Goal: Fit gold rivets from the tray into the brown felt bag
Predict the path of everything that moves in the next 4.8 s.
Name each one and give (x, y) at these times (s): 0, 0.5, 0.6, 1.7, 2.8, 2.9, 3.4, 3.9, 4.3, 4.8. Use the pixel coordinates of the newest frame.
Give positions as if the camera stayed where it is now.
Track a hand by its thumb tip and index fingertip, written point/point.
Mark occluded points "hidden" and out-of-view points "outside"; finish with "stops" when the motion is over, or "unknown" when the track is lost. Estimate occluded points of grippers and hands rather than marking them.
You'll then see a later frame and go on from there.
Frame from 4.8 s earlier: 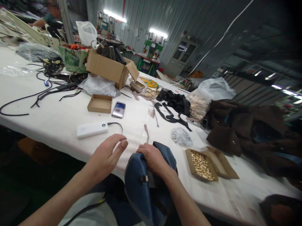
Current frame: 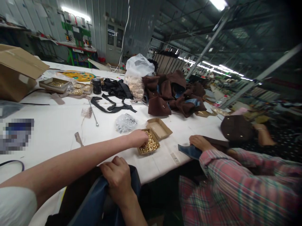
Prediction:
brown felt bag with blue lining: (94, 198) (91, 208) (90, 214) outside outside outside (96, 216) (96, 220) (98, 216) (112, 198)
gold rivet: hidden (137, 137) (120, 145) outside hidden hidden hidden hidden hidden hidden
left hand: (146, 145)/(143, 144) (135, 139)/(134, 144) (121, 145)/(120, 150) outside outside outside outside/(75, 163) (66, 221)/(75, 155) (86, 168)/(89, 160) (95, 161)/(91, 156)
right hand: (102, 170)/(100, 170) (102, 173)/(100, 171) (104, 178)/(100, 173) outside outside (98, 212)/(86, 212) (116, 162)/(113, 146) (107, 163)/(100, 150) (102, 168)/(78, 147) (107, 160)/(104, 156)

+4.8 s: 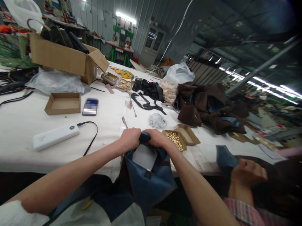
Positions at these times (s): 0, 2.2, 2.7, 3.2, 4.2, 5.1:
brown felt bag with blue lining: (149, 169) (151, 183) (146, 178) (145, 167) (148, 160) (143, 188)
left hand: (140, 140)/(137, 136) (140, 173)/(157, 157) (135, 155)/(141, 142) (163, 148)/(176, 148) (179, 140)/(176, 137) (155, 154)/(152, 152)
right hand: (146, 143)/(143, 139) (164, 158)/(162, 152) (161, 151)/(156, 146) (160, 150)/(158, 146) (166, 150)/(163, 145) (164, 169)/(161, 163)

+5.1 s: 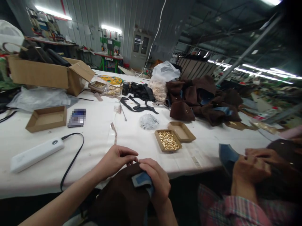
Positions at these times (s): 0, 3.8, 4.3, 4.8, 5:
brown felt bag with blue lining: (124, 198) (127, 152) (131, 152) (132, 166) (131, 176)
right hand: (146, 173)/(141, 166) (149, 153)/(146, 148) (144, 154)/(149, 147) (149, 175)/(159, 153) (151, 180)/(156, 169)

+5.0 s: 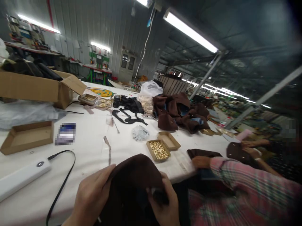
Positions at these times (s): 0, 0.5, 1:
brown felt bag with blue lining: (132, 190) (122, 211) (128, 209)
left hand: (110, 175)/(116, 167) (106, 185)/(111, 180) (100, 188)/(108, 170)
right hand: (150, 190)/(153, 179) (141, 198)/(138, 186) (171, 218)/(166, 205)

